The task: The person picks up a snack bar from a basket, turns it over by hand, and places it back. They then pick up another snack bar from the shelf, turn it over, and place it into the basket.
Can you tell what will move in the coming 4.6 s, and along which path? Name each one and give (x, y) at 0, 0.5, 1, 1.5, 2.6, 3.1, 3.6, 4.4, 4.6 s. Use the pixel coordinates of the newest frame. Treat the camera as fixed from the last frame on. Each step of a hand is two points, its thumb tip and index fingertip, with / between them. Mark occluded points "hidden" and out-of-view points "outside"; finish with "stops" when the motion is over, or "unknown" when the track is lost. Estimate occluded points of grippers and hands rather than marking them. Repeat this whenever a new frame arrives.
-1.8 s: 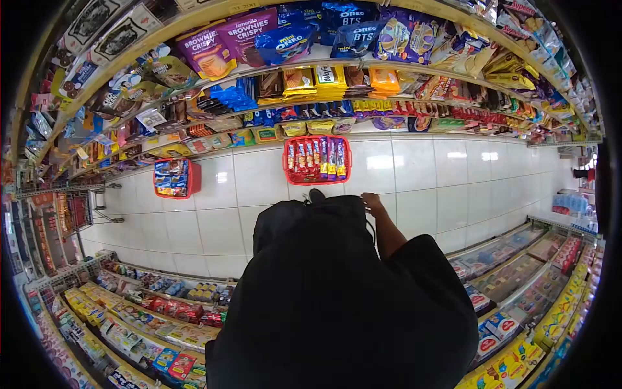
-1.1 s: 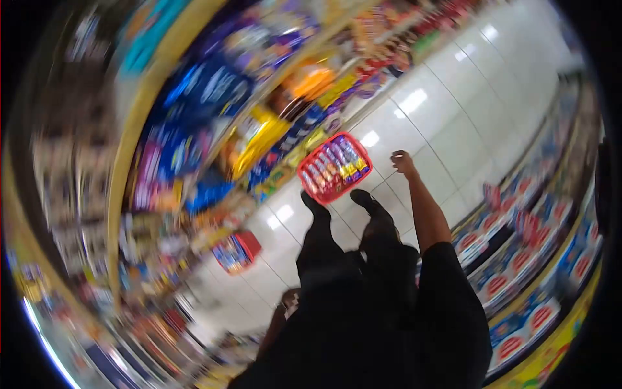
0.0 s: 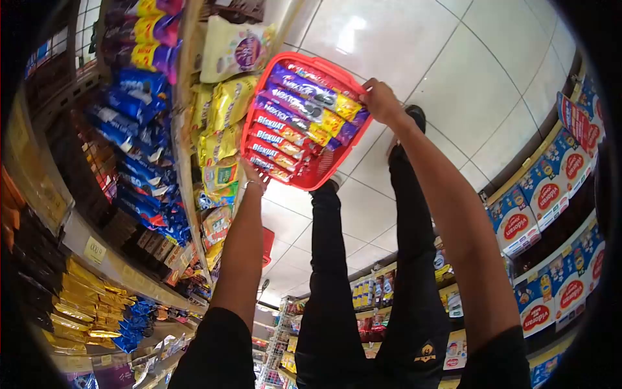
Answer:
red shopping basket with snack packs: (305, 122) (364, 70) outside outside stops
purple and yellow Nextar snack pack: (317, 91) (317, 91) (317, 91) (317, 91) (317, 91) outside outside hidden hidden
left hand: (236, 157)/(256, 158) (281, 109)/(292, 114) (376, 60)/(348, 52) (400, 226)/(354, 197) (476, 224)/(448, 226) (472, 229)/(443, 224) (471, 223)/(441, 221) (588, 132)/(566, 143) unknown
right hand: (359, 97)/(365, 87) (427, 52)/(431, 44) (490, 82)/(494, 76) (471, 153)/(467, 145) outside/(478, 4) outside outside unknown

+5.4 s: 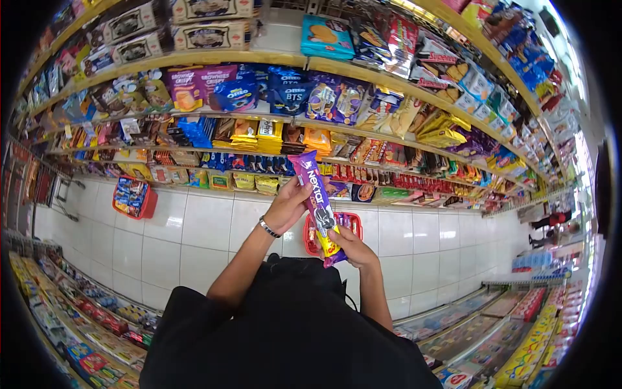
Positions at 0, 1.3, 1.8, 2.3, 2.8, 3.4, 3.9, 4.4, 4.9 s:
purple and yellow Nextar snack pack: (320, 208) (279, 225) (320, 219) (343, 232) (369, 255) (364, 252) (331, 247) (321, 238) (317, 234)
left hand: (309, 184)/(319, 174) (243, 188)/(265, 183) (280, 221)/(287, 209) (300, 239)/(307, 226) (336, 282)/(351, 261) (348, 286)/(350, 273) (335, 266)/(333, 252) (332, 271)/(331, 268) (317, 242)/(322, 255)
right hand: (329, 230)/(318, 231) (293, 269)/(290, 236) (366, 223)/(377, 207) (390, 228)/(395, 218) (404, 230)/(403, 220) (378, 229)/(381, 224) (314, 254)/(324, 246) (307, 233)/(317, 224) (328, 230)/(333, 212)

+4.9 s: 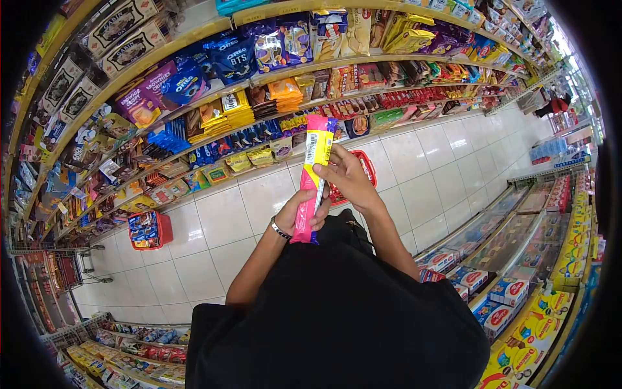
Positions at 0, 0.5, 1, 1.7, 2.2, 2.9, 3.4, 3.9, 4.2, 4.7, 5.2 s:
purple and yellow Nextar snack pack: (313, 179) (332, 178) (325, 182) (302, 193) (326, 193) (405, 206) (414, 169) (414, 160) (412, 152) (416, 151) (429, 145)
left hand: (311, 186)/(324, 197) (322, 193)/(320, 179) (309, 186)/(318, 193) (297, 224)/(291, 212) (330, 236)/(321, 225) (405, 179)/(392, 172) (406, 166)/(397, 169) (402, 157)/(392, 156) (407, 150)/(398, 151) (411, 148)/(400, 147) (431, 147)/(420, 136)
right hand: (316, 168)/(317, 148) (328, 167)/(336, 148) (330, 165)/(331, 150) (298, 172)/(297, 147) (323, 181)/(311, 157) (406, 207)/(392, 194) (409, 186)/(395, 165) (413, 175)/(398, 159) (412, 171)/(398, 155) (418, 171)/(404, 155) (426, 165)/(418, 152)

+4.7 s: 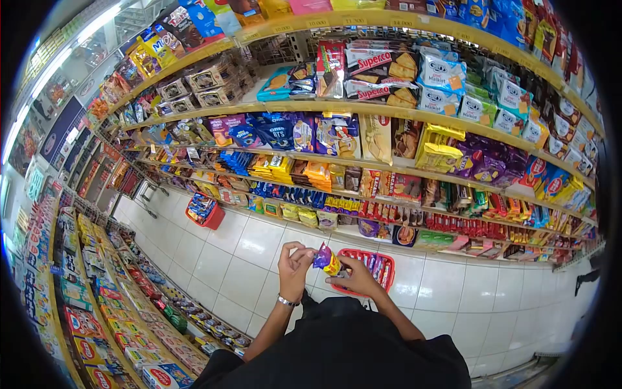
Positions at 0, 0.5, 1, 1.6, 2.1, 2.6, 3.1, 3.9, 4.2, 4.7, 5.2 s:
purple and yellow Nextar snack pack: (331, 264) (349, 266) (331, 268) (335, 262) (345, 264) (348, 273) (343, 266) (340, 265) (342, 258) (345, 259) (338, 255)
left hand: (311, 254)/(304, 247) (332, 265)/(323, 249) (297, 251)/(299, 249) (285, 249)/(288, 249) (295, 260)/(301, 261) (301, 267)/(301, 271) (294, 261)/(297, 267) (304, 234)/(310, 239) (310, 247)/(311, 244) (320, 277)/(321, 263) (317, 279)/(315, 260)
right hand: (328, 282)/(330, 263) (344, 284)/(352, 270) (352, 297)/(353, 278) (380, 273)/(384, 255) (400, 255)/(393, 246) (404, 254)/(392, 253) (399, 247)/(392, 248) (372, 279)/(368, 281) (378, 262)/(374, 264) (360, 237)/(360, 231) (328, 246)/(332, 240)

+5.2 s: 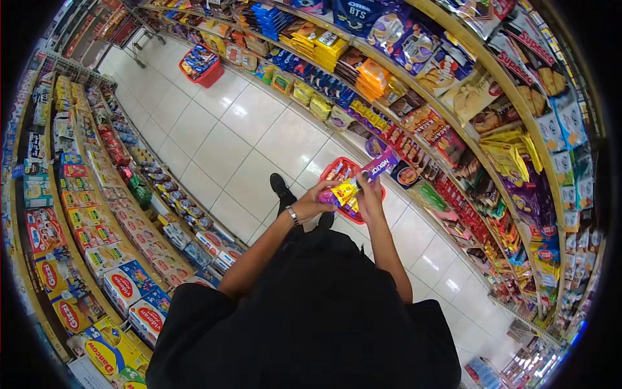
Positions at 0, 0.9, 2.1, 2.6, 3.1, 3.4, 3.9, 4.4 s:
purple and yellow Nextar snack pack: (358, 181) (354, 159) (364, 113) (363, 115) (363, 110) (368, 113) (378, 128) (378, 126)
left hand: (336, 209)/(339, 183) (274, 200)/(269, 187) (268, 195)/(261, 190) stops
right hand: (362, 175)/(366, 168) (346, 145)/(348, 144) (359, 100)/(365, 99) (310, 170)/(317, 167) (343, 113)/(353, 111) (355, 117)/(363, 115) (358, 126)/(371, 132) (362, 120)/(374, 130)

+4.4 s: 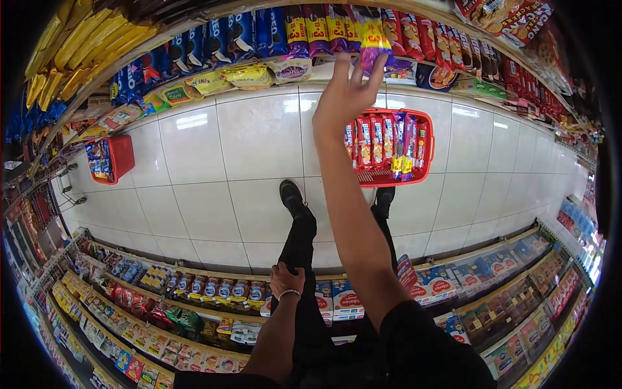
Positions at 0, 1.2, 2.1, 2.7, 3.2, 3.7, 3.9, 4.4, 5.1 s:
purple and yellow Nextar snack pack: (409, 147) (409, 147) (409, 148) (409, 148) (432, 158) (477, 226) (481, 364) outside hidden
left hand: (296, 269)/(284, 267) (299, 264)/(287, 262) (340, 279)/(328, 277) (369, 283)/(359, 286) (359, 280)/(349, 283) (388, 279)/(372, 258) (476, 367)/(489, 367) unknown
right hand: (345, 58)/(384, 58) (391, 186)/(393, 184) (403, 173)/(406, 173) (402, 179)/(402, 175) (437, 175)/(441, 183) (478, 233)/(486, 219) (492, 372)/(499, 357) outside unknown

